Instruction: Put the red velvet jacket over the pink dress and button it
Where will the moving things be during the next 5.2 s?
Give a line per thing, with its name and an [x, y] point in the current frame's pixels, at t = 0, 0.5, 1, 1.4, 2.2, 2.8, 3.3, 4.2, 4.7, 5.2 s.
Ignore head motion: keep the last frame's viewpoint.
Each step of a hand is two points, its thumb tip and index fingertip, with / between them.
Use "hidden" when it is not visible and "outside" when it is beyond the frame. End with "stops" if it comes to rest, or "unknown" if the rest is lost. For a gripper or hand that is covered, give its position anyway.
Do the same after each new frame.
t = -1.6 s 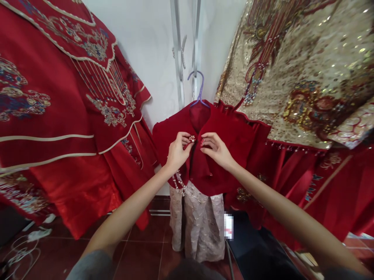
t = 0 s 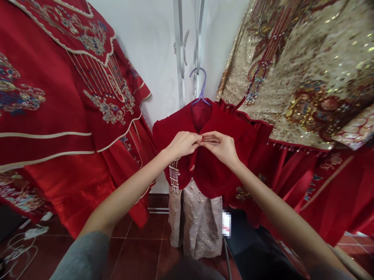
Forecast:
left hand: [199, 144]/[197, 148] [190, 143]/[193, 144] [188, 147]/[198, 144] [176, 157]/[176, 155] [176, 157]/[173, 153] [177, 156]/[175, 153] [175, 175]/[176, 171] [180, 178]/[178, 174] [179, 178]/[179, 175] [166, 175]/[165, 173]
right hand: [201, 143]/[203, 137] [193, 168]/[208, 146] [202, 181]/[201, 170] [181, 163]/[183, 158] [182, 154]/[179, 152] [181, 152]/[179, 152] [192, 170]/[190, 168] [184, 173]/[184, 173] [184, 173]/[183, 173] [203, 172]/[203, 170]

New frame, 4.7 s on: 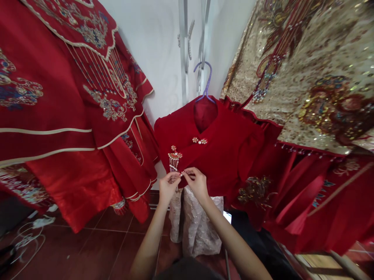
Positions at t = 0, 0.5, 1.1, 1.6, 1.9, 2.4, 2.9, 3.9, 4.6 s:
red velvet jacket: [205, 149] [205, 148] [205, 149] [206, 150] [206, 150] [206, 151] [206, 153] [209, 151] [206, 136]
left hand: [180, 177]/[179, 174] [166, 174]/[166, 172] [180, 175]/[180, 175] [176, 161]/[176, 158] [176, 155]/[176, 153] [177, 154]/[177, 153] [188, 147]/[189, 141] [203, 142]/[204, 145] [173, 129]/[171, 129]
right hand: [185, 172]/[184, 172] [205, 172]/[204, 171] [187, 174]/[186, 172] [190, 184]/[189, 182] [192, 189]/[191, 186] [189, 188]/[188, 185] [202, 200]/[200, 197] [215, 195]/[210, 192] [214, 136]/[236, 119]

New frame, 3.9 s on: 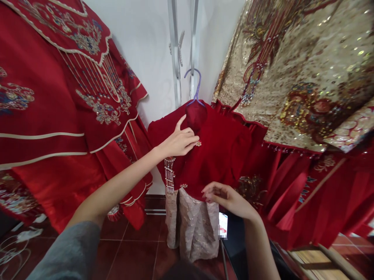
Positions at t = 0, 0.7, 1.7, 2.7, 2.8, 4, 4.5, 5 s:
red velvet jacket: [201, 152] [199, 138] [163, 132] [167, 157] [167, 157] [144, 172] [167, 196] [175, 178]
pink brocade dress: [193, 219] [193, 219] [193, 192] [196, 196] [197, 195] [193, 202] [215, 207] [223, 212]
purple wire hanger: [195, 99] [195, 99] [195, 110] stops
left hand: [195, 144]/[197, 147] [167, 132]/[165, 132] [150, 107]/[149, 107] [166, 123]/[168, 123] [165, 123]/[166, 123] [148, 143]/[145, 145] [186, 149]/[185, 151] [188, 151]/[188, 152]
right hand: [208, 194]/[203, 192] [205, 138]/[226, 122] [222, 123]/[223, 121] [229, 127]/[234, 127] [233, 128]/[235, 128] [252, 148]/[254, 152] [267, 130]/[268, 131] [291, 125]/[292, 124]

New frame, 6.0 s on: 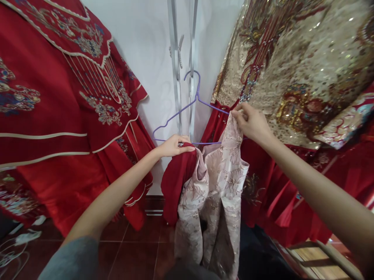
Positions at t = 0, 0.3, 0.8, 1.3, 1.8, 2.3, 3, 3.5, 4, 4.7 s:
red velvet jacket: [174, 179] [160, 171] [145, 177] [150, 172] [154, 173] [150, 173] [158, 170] [146, 159] [172, 129] [185, 130]
pink brocade dress: [210, 202] [207, 197] [200, 194] [203, 193] [204, 192] [203, 192] [203, 193] [195, 192] [197, 187] [194, 183]
left hand: [196, 151]/[194, 152] [163, 140]/[163, 141] [151, 143]/[147, 143] [152, 136]/[148, 139] [153, 136]/[149, 140] [151, 136]/[147, 139] [149, 117]/[148, 119] [170, 109]/[167, 115] [176, 107]/[178, 110] [175, 106]/[175, 110]
right hand: [233, 113]/[232, 114] [233, 112]/[232, 114] [231, 112]/[231, 114] [232, 112]/[232, 113] [232, 112]/[232, 113] [231, 112]/[232, 112] [227, 116]/[227, 119] [225, 116]/[227, 121] [204, 136]/[197, 136] [188, 121]/[193, 124]

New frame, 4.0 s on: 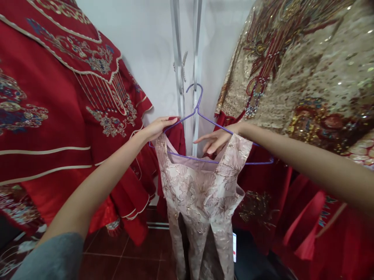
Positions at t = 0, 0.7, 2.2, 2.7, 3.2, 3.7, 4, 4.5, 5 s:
red velvet jacket: [174, 142] [188, 143] [199, 138] [197, 144] [197, 143] [202, 147] [203, 159] [204, 164] [202, 166]
pink brocade dress: [200, 210] [197, 203] [198, 249] stops
left hand: [179, 121]/[181, 122] [178, 119]/[178, 122] [157, 115]/[158, 120] [149, 127]/[148, 128] [169, 137]/[166, 138] [173, 143]/[171, 144] [173, 145]/[170, 146] [180, 147]/[178, 149] [197, 154]/[198, 147]
right hand: [208, 151]/[201, 150] [191, 133]/[197, 136] [254, 124]/[252, 116] [281, 125]/[276, 120] [249, 164]/[253, 155] [240, 156]/[247, 163] [182, 169]/[191, 176] [225, 152]/[230, 135] [232, 144]/[235, 134]

